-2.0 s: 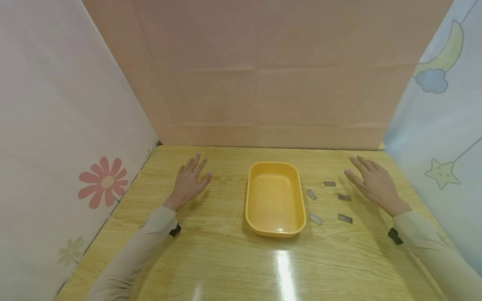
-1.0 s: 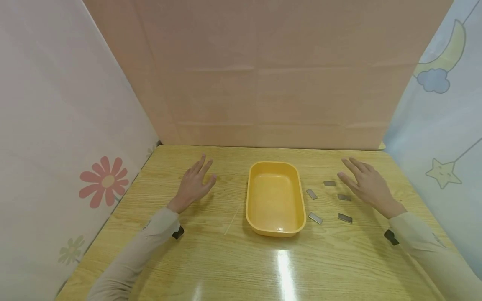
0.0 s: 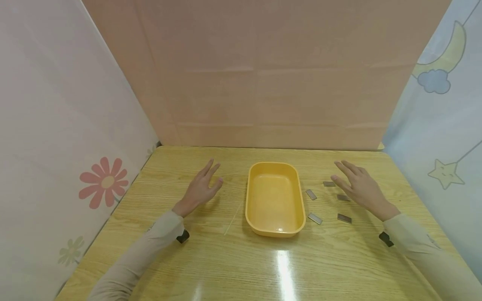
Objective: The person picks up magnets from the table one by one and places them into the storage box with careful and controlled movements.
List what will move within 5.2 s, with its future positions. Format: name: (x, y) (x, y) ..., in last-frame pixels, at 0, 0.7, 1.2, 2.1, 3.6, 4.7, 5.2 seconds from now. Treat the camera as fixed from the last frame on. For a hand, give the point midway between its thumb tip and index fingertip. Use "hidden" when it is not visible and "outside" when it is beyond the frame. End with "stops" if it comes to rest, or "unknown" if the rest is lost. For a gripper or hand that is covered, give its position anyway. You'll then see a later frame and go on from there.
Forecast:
left hand: (223, 172) (227, 175) (230, 177) (237, 183) (248, 188) (251, 190) (252, 190)
right hand: (341, 171) (332, 174) (329, 177) (325, 182) (319, 191) (314, 195) (312, 195)

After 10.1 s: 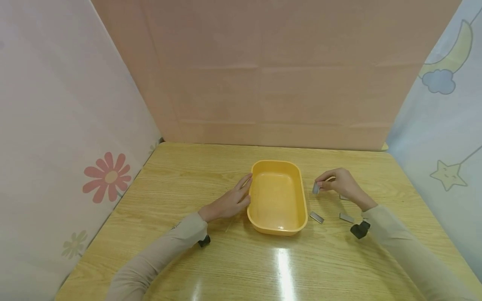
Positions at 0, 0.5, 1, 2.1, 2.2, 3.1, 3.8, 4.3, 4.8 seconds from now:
small gray rectangular magnet: (316, 188) (316, 184) (315, 181) (305, 181) (304, 181) (296, 182) (288, 184) (285, 188) (280, 193)
right hand: (323, 185) (324, 181) (323, 178) (312, 177) (312, 177) (304, 179) (295, 181) (291, 184) (286, 189)

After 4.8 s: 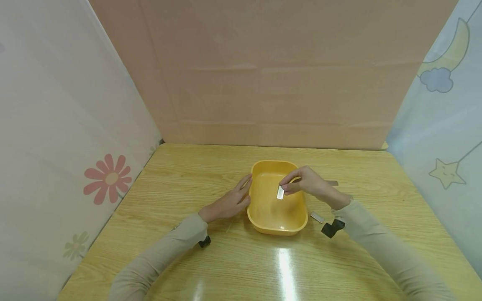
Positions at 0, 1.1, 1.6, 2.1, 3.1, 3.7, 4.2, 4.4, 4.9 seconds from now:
small gray rectangular magnet: (280, 192) (273, 200) (270, 203) (268, 206) (265, 212) (261, 214) stops
right hand: (287, 189) (278, 196) (275, 199) (274, 203) (269, 210) (266, 212) stops

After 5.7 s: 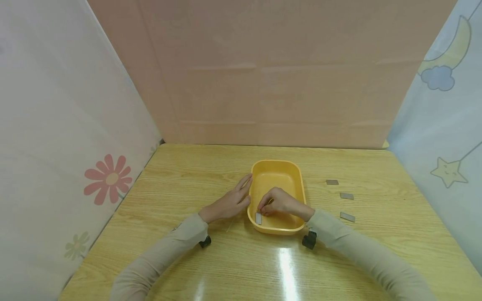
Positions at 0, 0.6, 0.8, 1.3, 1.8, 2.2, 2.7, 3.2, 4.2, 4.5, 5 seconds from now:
right hand: (265, 213) (265, 213) (265, 213) (265, 213) (266, 213) (267, 212) (267, 211) (269, 210) (273, 206) (274, 205) (275, 203)

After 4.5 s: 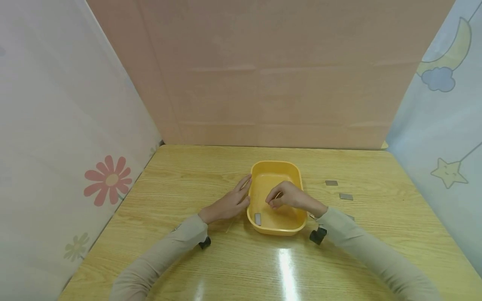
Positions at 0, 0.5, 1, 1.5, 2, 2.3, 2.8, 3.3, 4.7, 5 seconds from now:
right hand: (274, 205) (275, 204) (274, 204) (278, 202) (281, 200) (285, 198) (287, 198) (290, 197) (298, 196) (301, 195)

